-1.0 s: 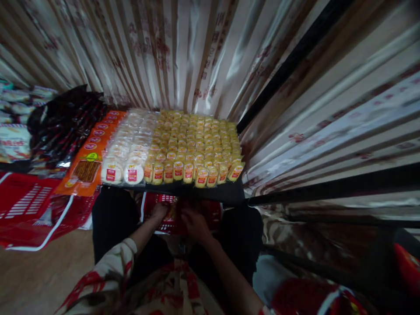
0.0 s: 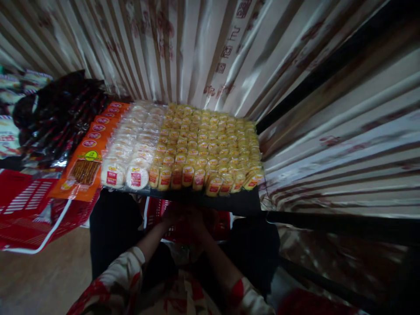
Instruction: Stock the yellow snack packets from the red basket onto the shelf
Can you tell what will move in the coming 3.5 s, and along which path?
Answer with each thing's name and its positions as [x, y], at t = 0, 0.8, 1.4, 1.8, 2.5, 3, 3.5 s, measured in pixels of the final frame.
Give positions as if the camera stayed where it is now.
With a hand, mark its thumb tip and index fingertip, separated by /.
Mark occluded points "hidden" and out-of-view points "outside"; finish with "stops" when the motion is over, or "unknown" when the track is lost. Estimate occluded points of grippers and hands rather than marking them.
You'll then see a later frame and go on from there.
yellow snack packet: hidden [205, 219] [235, 185] [278, 130] [271, 133] hidden hidden
left hand: [184, 211]/[185, 209] [205, 226]/[205, 213] [247, 191]/[242, 183] [275, 133]/[275, 130] [268, 136]/[269, 132] [269, 136]/[273, 137] [278, 133]/[272, 132]
right hand: [187, 210]/[182, 213] [210, 231]/[209, 214] [265, 202]/[268, 185] [268, 181]/[267, 169] [269, 162]/[261, 155] [266, 159]/[260, 154] [266, 159]/[259, 154]

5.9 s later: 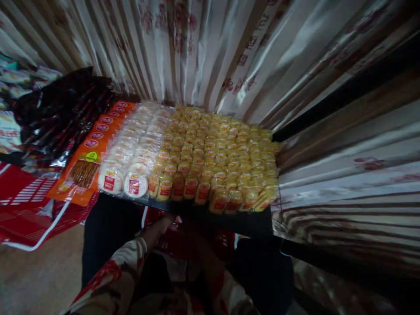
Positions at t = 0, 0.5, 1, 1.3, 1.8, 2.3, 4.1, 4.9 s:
yellow snack packet: hidden hidden [192, 241] [255, 200] [299, 149] [296, 157] hidden hidden

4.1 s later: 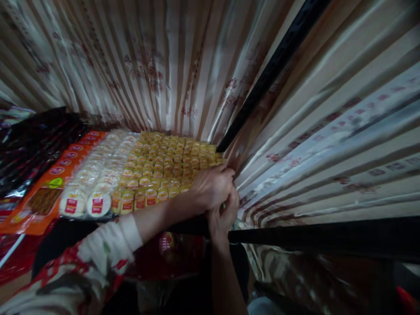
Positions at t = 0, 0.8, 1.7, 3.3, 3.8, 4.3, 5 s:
yellow snack packet: hidden [223, 193] [229, 160] hidden hidden hidden hidden
left hand: [227, 180]/[228, 181] [221, 196]/[221, 185] [229, 161]/[228, 160] [223, 173]/[222, 169] unknown
right hand: [218, 194]/[224, 183] [219, 202]/[231, 193] [219, 177]/[217, 172] [222, 178]/[220, 173] [220, 178]/[215, 174] [223, 177]/[218, 173] [199, 212]/[206, 204]

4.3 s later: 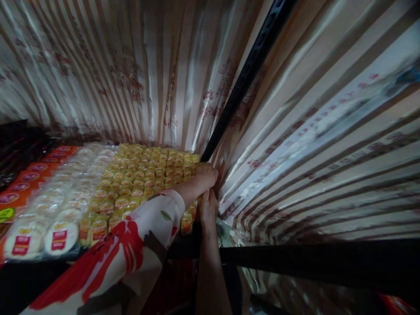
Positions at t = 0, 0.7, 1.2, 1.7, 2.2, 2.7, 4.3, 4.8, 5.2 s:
yellow snack packet: hidden [185, 221] [186, 223] [201, 188] [211, 188] hidden hidden hidden hidden
left hand: [210, 177]/[211, 177] [182, 214]/[183, 215] [190, 216]/[188, 216] [203, 181]/[202, 181] [213, 183]/[210, 185] [209, 185]/[208, 187] [210, 182]/[209, 186] [209, 181]/[209, 184] [207, 189]/[205, 183]
right hand: [207, 188]/[203, 184] [183, 232]/[191, 220] [192, 230]/[193, 220] [203, 213]/[207, 199] [198, 212]/[202, 200] [208, 200]/[214, 188] [201, 205]/[205, 193] stops

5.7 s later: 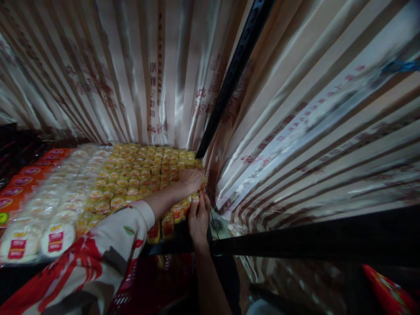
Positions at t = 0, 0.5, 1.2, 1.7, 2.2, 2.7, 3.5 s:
yellow snack packet: hidden hidden hidden [159, 242] [159, 242] [162, 251] [196, 193]
left hand: [198, 180]/[200, 176] [201, 182]/[197, 182] [197, 180]/[199, 181] [175, 212]/[177, 216] [159, 238]/[163, 242] [168, 225]/[172, 210] [192, 183]/[191, 176]
right hand: [196, 201]/[199, 191] [196, 200]/[197, 190] [199, 202]/[203, 190] [186, 226]/[188, 216] [169, 235]/[171, 231] [174, 237]/[176, 235] [189, 215]/[195, 199]

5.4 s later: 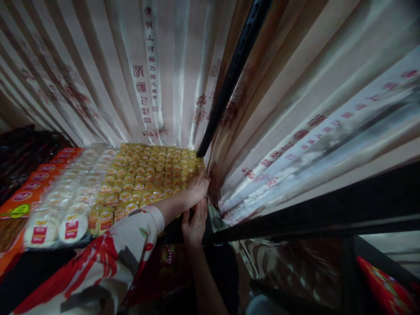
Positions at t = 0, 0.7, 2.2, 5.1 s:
left hand: [204, 183]/[209, 185] [184, 245]/[193, 246] [149, 228]/[152, 209] [185, 232]/[193, 225]

